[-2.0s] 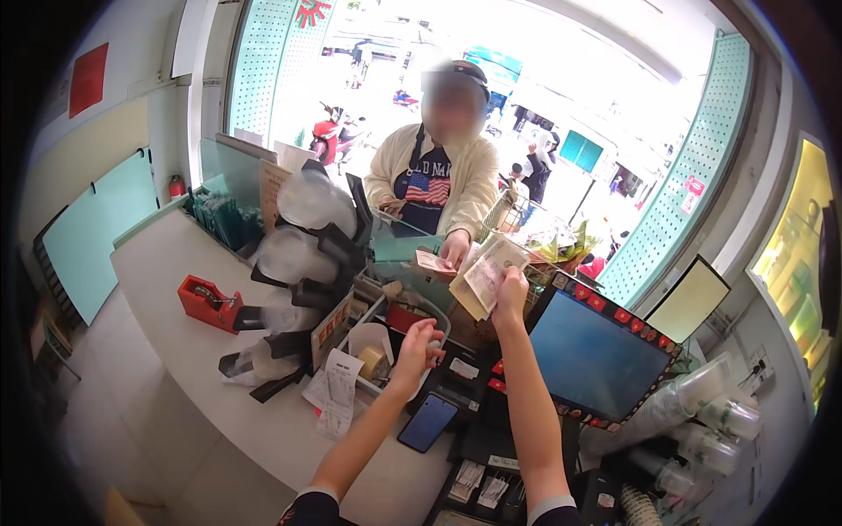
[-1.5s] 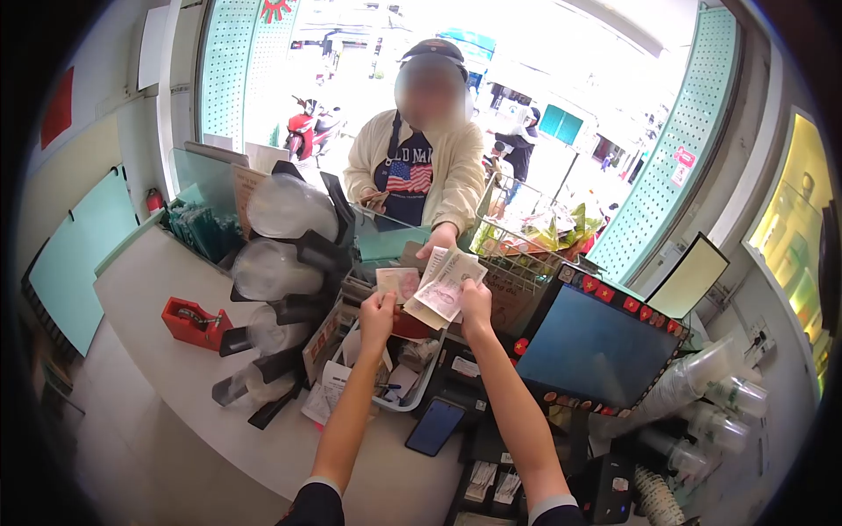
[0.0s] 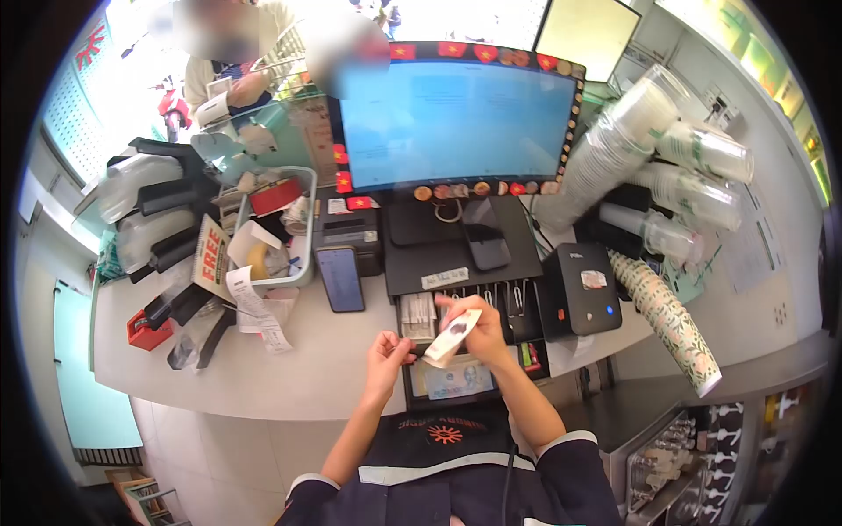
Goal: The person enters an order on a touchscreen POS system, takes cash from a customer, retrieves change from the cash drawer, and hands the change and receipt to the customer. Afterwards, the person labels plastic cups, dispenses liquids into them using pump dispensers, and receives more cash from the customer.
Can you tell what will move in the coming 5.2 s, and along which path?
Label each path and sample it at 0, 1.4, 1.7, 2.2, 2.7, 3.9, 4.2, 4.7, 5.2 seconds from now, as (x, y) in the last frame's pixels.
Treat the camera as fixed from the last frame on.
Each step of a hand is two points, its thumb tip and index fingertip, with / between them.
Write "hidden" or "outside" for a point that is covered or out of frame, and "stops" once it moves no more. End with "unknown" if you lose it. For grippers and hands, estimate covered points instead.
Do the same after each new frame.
black cash drawer: (474, 342) (437, 288) (424, 286) stops
clear plastic cup: hidden hidden hidden hidden hidden (589, 288) (587, 319) (579, 396) (642, 319)
clear plastic cup: hidden hidden hidden hidden hidden hidden hidden (736, 211) (747, 288)
white printed label: hidden (580, 345) (588, 345) (579, 341) (606, 344) (701, 258) (654, 237) (762, 259) hidden
white printed label: hidden hidden hidden hidden hidden (648, 286) (628, 314) (588, 389) (640, 293)
left hand: (400, 336)/(391, 343) (446, 301)/(453, 275) (443, 295)/(451, 265) (440, 295)/(451, 266) (441, 296)/(451, 266) (577, 321)/(590, 294) (576, 335)/(593, 320) (561, 370)/(554, 373) (603, 282)/(594, 295)
right hand: (445, 322)/(441, 326) (595, 353)/(599, 348) (593, 347)/(598, 345) (581, 346)/(582, 340) (596, 350)/(605, 340) (646, 306)/(684, 262) (614, 329)/(643, 244) (734, 192)/(759, 201) (812, 302)/(816, 278)

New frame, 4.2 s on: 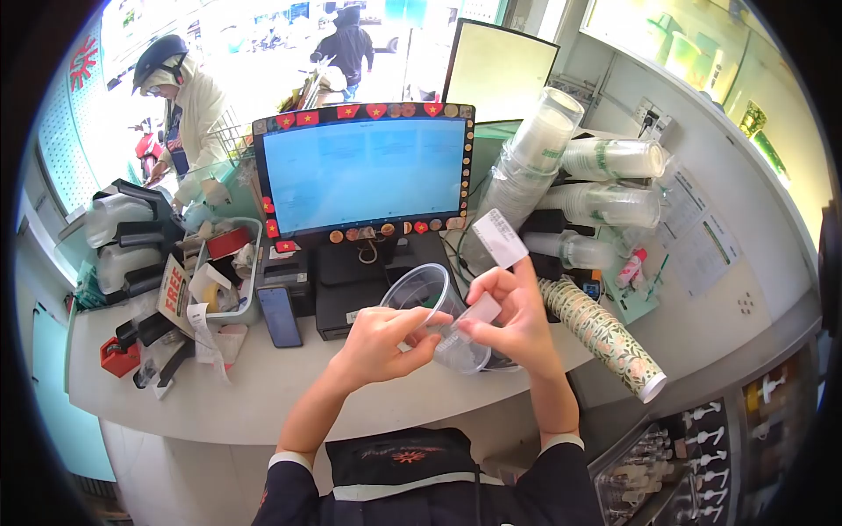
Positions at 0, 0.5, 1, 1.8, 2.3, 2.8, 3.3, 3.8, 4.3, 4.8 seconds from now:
clear plastic cup: (438, 320) (425, 385) (484, 311) (659, 482) outside (698, 493) (694, 420) (696, 420) (697, 419) (721, 413)
clear plastic cup: hidden (647, 206) (638, 269) (652, 523) outside (667, 522) hidden hidden hidden (707, 434)
white printed label: (500, 238) (635, 230) (750, 227) (658, 519) outside outside hidden hidden hidden hidden
white printed label: (479, 312) (435, 379) (475, 286) (664, 490) outside (691, 500) hidden hidden hidden (716, 424)
left hand: (430, 335)/(442, 319) (394, 356)/(396, 363) (417, 276)/(426, 292) (647, 486)/(652, 464) outside/(675, 516) (701, 496)/(707, 467) (688, 431)/(699, 399) (690, 433)/(699, 405) (691, 433)/(702, 405) (721, 423)/(721, 402)
right hand: (462, 326)/(489, 246) (640, 188)/(673, 189) (735, 257)/(741, 233) (648, 525)/(662, 519) outside outside/(680, 514) (716, 408)/(718, 412) (702, 400)/(703, 397) (702, 396)/(704, 394) (712, 435)/(722, 430)

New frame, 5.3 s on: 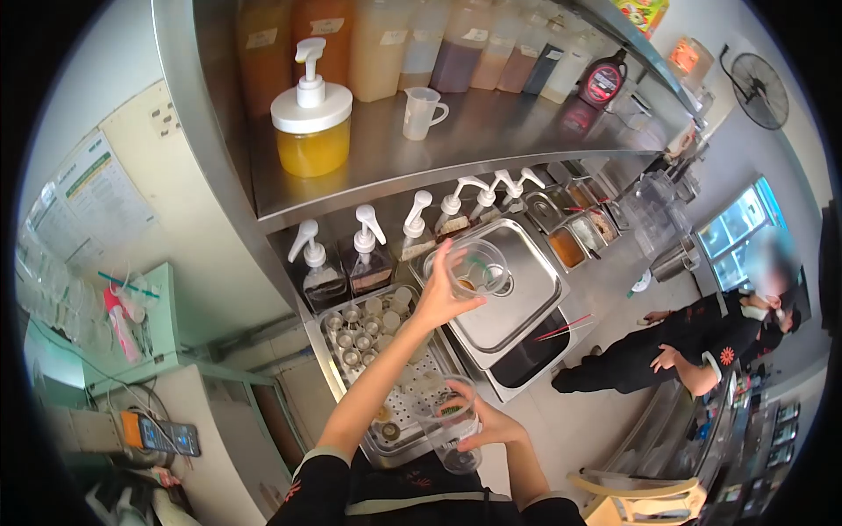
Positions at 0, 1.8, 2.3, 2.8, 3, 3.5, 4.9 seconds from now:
clear plastic cup: (471, 271) hidden hidden outside outside outside outside
left hand: (483, 302)/(445, 239) (327, 349)/(292, 314) unknown
right hand: (457, 450)/(449, 381) (256, 280)/(255, 265) unknown

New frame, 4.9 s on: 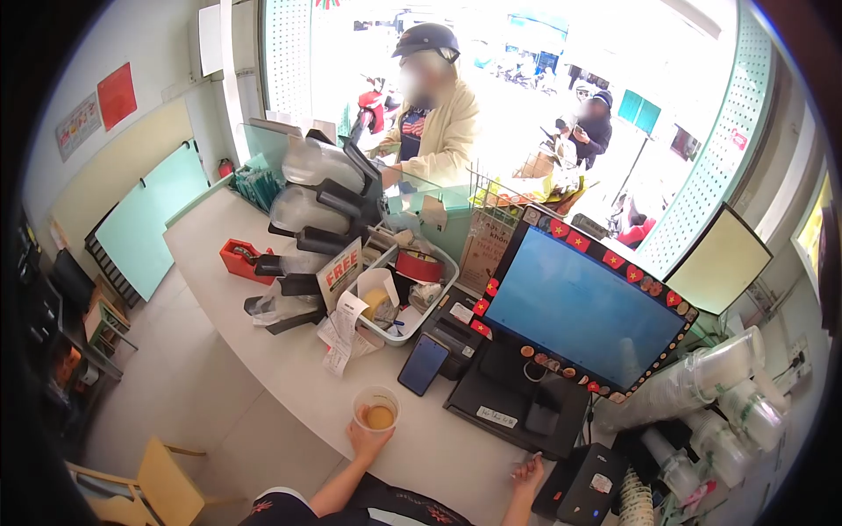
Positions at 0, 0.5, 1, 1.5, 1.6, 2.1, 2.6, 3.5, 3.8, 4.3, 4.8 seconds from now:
pale brown banknote: (529, 463) (530, 471) (504, 451) (486, 446) (487, 445) (480, 454) (491, 437) (471, 437) stops
right hand: (540, 455)/(535, 459) (535, 464)/(528, 469) (509, 448)/(509, 444) (485, 439)/(487, 436) (489, 439)/(490, 436) (485, 443)/(487, 441) (493, 427)/(495, 425) (475, 440)/(480, 438) stops

